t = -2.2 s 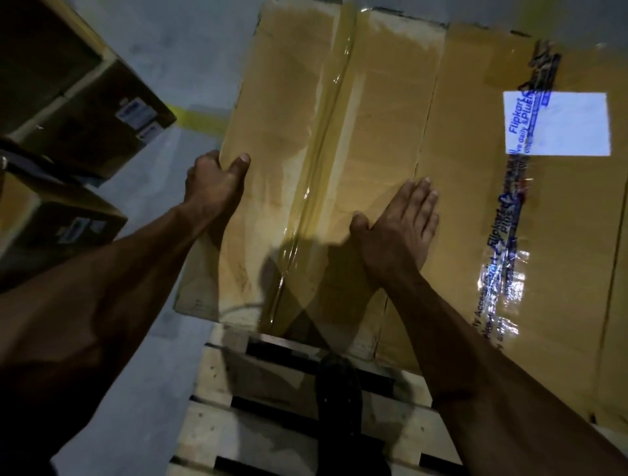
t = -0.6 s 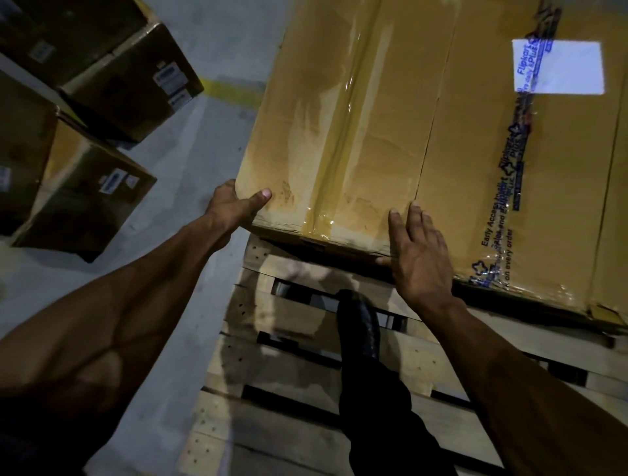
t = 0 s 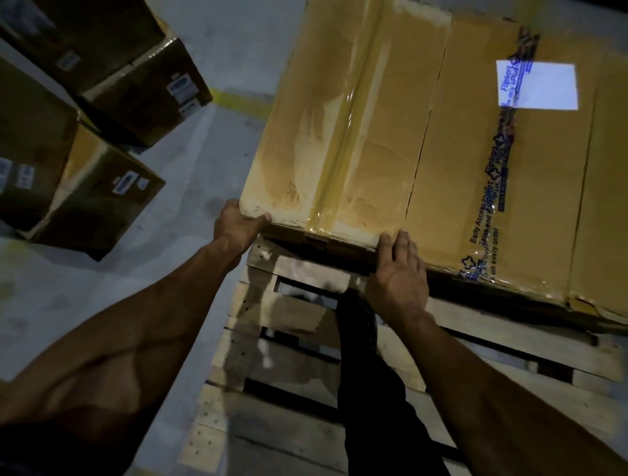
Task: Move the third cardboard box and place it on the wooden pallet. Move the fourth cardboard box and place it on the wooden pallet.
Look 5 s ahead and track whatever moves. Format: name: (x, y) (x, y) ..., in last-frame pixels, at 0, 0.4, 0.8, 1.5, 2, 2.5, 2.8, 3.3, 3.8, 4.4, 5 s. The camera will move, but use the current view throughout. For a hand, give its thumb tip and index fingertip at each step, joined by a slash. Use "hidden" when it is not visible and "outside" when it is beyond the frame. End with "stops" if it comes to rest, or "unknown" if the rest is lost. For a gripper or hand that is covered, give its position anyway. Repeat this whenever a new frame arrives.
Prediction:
pale beige cardboard box: (31, 147) (31, 147) (31, 147) (31, 147) (31, 147) (31, 147) (31, 147) (31, 147) (31, 147) outside outside
left hand: (268, 214)/(246, 206) (211, 346)/(201, 315) outside unknown
right hand: (374, 273)/(391, 228) (300, 359)/(324, 310) unknown

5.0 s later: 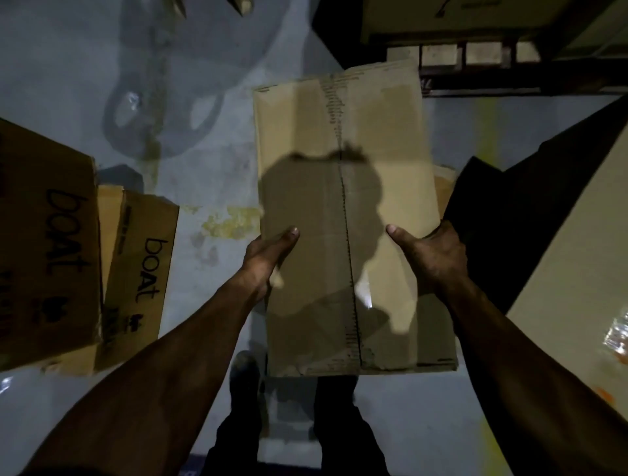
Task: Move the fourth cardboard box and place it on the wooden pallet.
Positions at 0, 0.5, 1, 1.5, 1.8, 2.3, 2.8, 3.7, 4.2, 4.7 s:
pale beige cardboard box: (348, 224) (301, 245) outside outside outside outside outside hidden outside outside
left hand: (297, 232)/(294, 235) (202, 256)/(203, 253) outside unknown
right hand: (389, 221)/(426, 223) (350, 226)/(402, 230) outside unknown

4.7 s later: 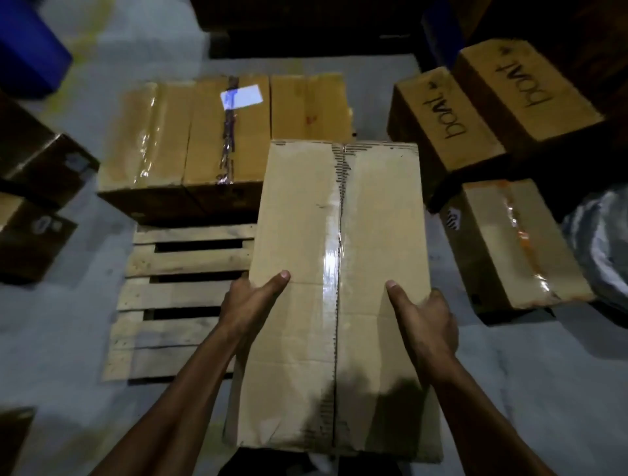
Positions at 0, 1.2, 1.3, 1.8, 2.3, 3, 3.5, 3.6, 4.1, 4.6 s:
pale beige cardboard box: (339, 294) (320, 261) stops
left hand: (287, 273)/(276, 280) (289, 259)/(280, 261) (290, 257)/(279, 261) (296, 293)/(272, 274) (294, 328)/(272, 303) (294, 328)/(272, 304) (292, 328)/(270, 302) (291, 328)/(269, 302) (297, 346)/(270, 303) (293, 345)/(270, 302)
right hand: (393, 281)/(415, 288) (350, 258)/(368, 254) (348, 256)/(367, 251) (353, 284)/(368, 267) (354, 316)/(369, 293) (356, 316)/(369, 294) (356, 317)/(368, 295) (355, 318)/(367, 296) (351, 317)/(367, 296) (335, 341)/(361, 301)

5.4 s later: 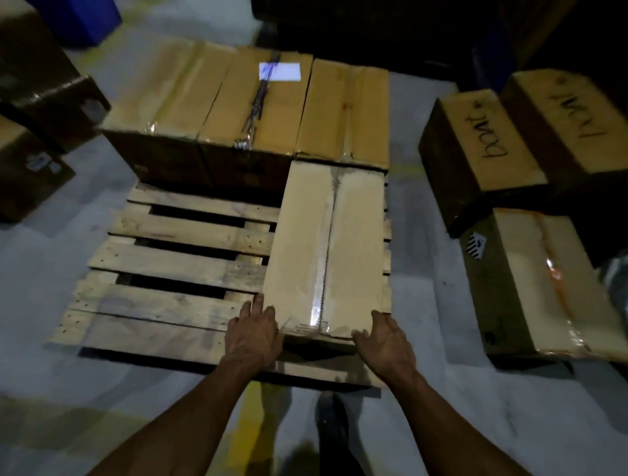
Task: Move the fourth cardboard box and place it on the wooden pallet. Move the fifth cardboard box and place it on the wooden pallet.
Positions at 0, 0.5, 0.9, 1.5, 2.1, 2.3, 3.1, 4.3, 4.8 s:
brown boAt cardboard box with yellowish tape: (576, 128) (576, 128) (576, 128) (576, 128) (576, 128) (576, 128) (576, 128) (570, 119) (610, 93)
left hand: (281, 326)/(270, 305) (326, 416)/(311, 355) outside outside outside outside outside/(608, 97) (574, 128)/(530, 154) (585, 119)/(574, 133)
right hand: (353, 329)/(373, 313) (403, 464)/(414, 434) outside outside outside outside outside (595, 127)/(620, 132) outside

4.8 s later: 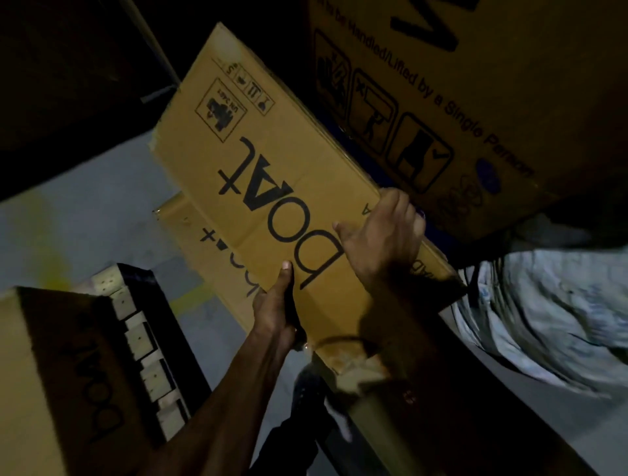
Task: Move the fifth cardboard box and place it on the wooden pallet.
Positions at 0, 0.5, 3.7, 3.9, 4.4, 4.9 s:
brown boAt cardboard box with yellowish tape: (292, 208) (345, 401) (444, 452) (447, 453) (438, 440) (439, 444)
left hand: (291, 265)/(298, 270) (328, 475)/(327, 464) outside outside outside/(469, 474) outside/(384, 472)
right hand: (336, 221)/(383, 196) (412, 426)/(470, 396) (514, 443)/(497, 418) (517, 430)/(514, 411) (523, 432)/(521, 410) (514, 420)/(511, 402)

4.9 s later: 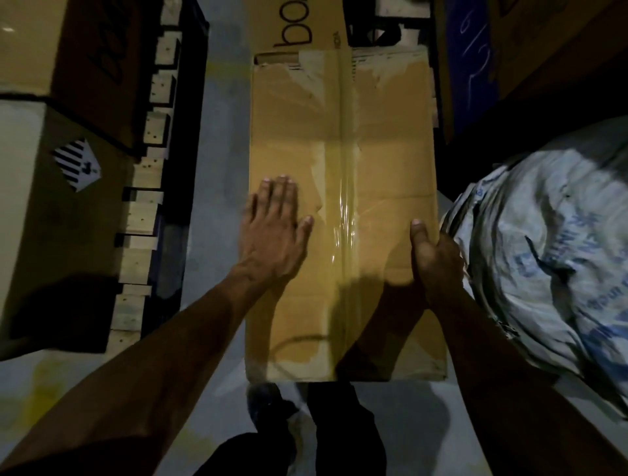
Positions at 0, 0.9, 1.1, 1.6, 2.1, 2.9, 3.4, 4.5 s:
brown boAt cardboard box with yellowish tape: (343, 216) (324, 235) (279, 277) outside hidden hidden outside outside
left hand: (309, 214)/(286, 178) (264, 247)/(234, 231) (196, 316)/(153, 267) unknown
right hand: (422, 216)/(430, 230) (400, 211)/(429, 223) (368, 235)/(410, 242) unknown

